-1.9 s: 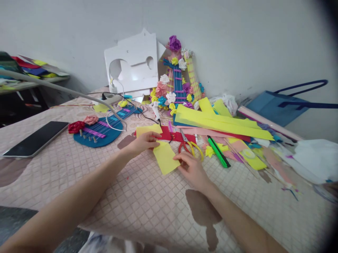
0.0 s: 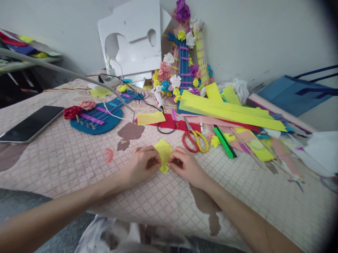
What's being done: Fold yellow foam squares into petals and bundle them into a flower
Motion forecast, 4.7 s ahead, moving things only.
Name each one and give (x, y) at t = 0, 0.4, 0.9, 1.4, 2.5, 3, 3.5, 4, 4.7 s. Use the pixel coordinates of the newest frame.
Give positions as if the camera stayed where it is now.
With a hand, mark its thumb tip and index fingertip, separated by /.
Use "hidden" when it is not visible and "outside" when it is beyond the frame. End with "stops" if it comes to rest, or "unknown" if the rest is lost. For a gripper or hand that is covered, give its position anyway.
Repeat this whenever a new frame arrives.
left hand: (158, 164)/(159, 166) (159, 163)/(160, 164) (159, 163)/(160, 164) (158, 163)/(159, 162) (164, 167)/(161, 164) (164, 170)/(161, 164) (158, 163)/(160, 164) (161, 167)/(161, 164) (157, 163)/(159, 162)

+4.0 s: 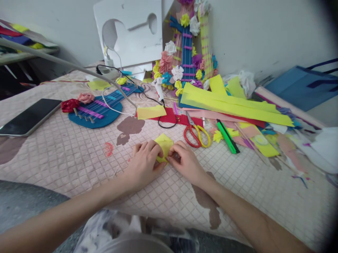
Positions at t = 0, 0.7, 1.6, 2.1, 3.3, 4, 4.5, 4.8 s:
yellow square craft sheet: (164, 147) (164, 148) (164, 148) (164, 147) (165, 148) (162, 153) (172, 148) (174, 148)
left hand: (161, 162)/(161, 158) (157, 157)/(159, 157) (158, 160)/(160, 158) (155, 156)/(158, 155) (160, 157)/(160, 152) (162, 140)/(158, 137) (174, 148)/(173, 141) (167, 155)/(168, 151)
right hand: (171, 157)/(171, 158) (170, 161)/(169, 161) (168, 165)/(169, 160) (166, 165)/(168, 159) (163, 164)/(169, 155) (177, 147)/(177, 144) (180, 141)/(181, 143) (185, 140)/(187, 136)

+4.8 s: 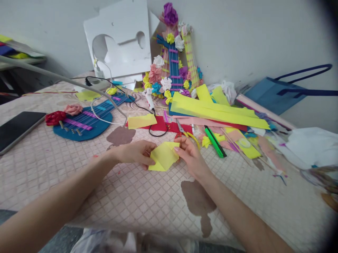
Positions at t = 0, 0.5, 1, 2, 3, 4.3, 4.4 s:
yellow square craft sheet: (164, 157) (161, 157) (161, 157) (158, 160) (158, 157) stops
left hand: (157, 165)/(159, 160) (156, 152)/(155, 147) (146, 150)/(147, 146) (146, 163)/(150, 163) (145, 160)/(145, 162) stops
right hand: (174, 148)/(176, 144) (173, 155)/(174, 147) (180, 160)/(176, 156) (170, 169)/(167, 170) (170, 166)/(170, 168) stops

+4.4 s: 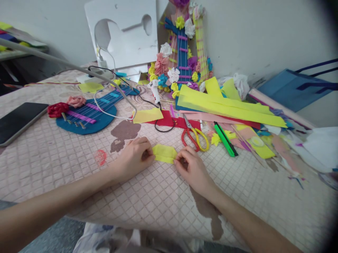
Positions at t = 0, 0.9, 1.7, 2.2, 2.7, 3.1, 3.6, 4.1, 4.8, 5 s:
yellow square craft sheet: (164, 154) (164, 153) (165, 154) (166, 154) (164, 156) (160, 138) (161, 146) (163, 153) (161, 157) (162, 156)
left hand: (150, 156)/(151, 158) (151, 156)/(151, 157) (153, 154)/(152, 151) (155, 149)/(153, 146) (160, 149)/(161, 147) (159, 138)/(152, 143) (145, 152)/(146, 148) (151, 151)/(151, 153) (148, 156)/(151, 158) (149, 157)/(150, 160)
right hand: (178, 161)/(178, 163) (178, 162)/(175, 163) (178, 162)/(177, 162) (181, 154)/(180, 154) (185, 148)/(181, 146) (165, 161)/(166, 154) (174, 156)/(170, 158) (176, 157)/(171, 157) (174, 164)/(173, 165) (174, 163)/(173, 165)

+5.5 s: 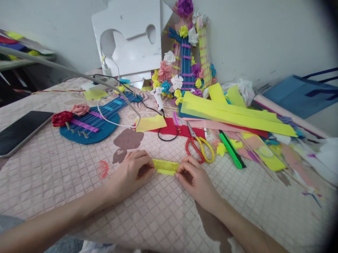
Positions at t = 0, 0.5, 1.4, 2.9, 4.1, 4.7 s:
left hand: (153, 168)/(152, 171) (153, 168)/(153, 171) (153, 167)/(152, 170) (152, 166)/(151, 170) (152, 164)/(154, 161) (153, 171)/(159, 167)
right hand: (180, 174)/(179, 176) (180, 174)/(179, 174) (181, 172)/(179, 174) (180, 171)/(180, 174) (178, 170)/(176, 168) (178, 175)/(171, 173)

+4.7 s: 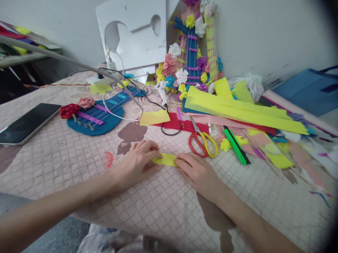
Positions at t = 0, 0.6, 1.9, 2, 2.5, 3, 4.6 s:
yellow square craft sheet: (167, 160) (169, 157) (169, 155) (166, 154) (173, 156) (174, 155) (178, 149)
left hand: (156, 163)/(162, 160) (156, 157)/(158, 159) (159, 151)/(159, 149) (165, 154)/(165, 147) (172, 156)/(171, 159) (170, 155)/(167, 158) (172, 146)/(168, 148)
right hand: (180, 168)/(174, 166) (182, 164)/(176, 162) (184, 157)/(183, 160) (183, 158)/(183, 160) (177, 160)/(176, 161) (184, 153)/(180, 150) (191, 151)/(190, 153)

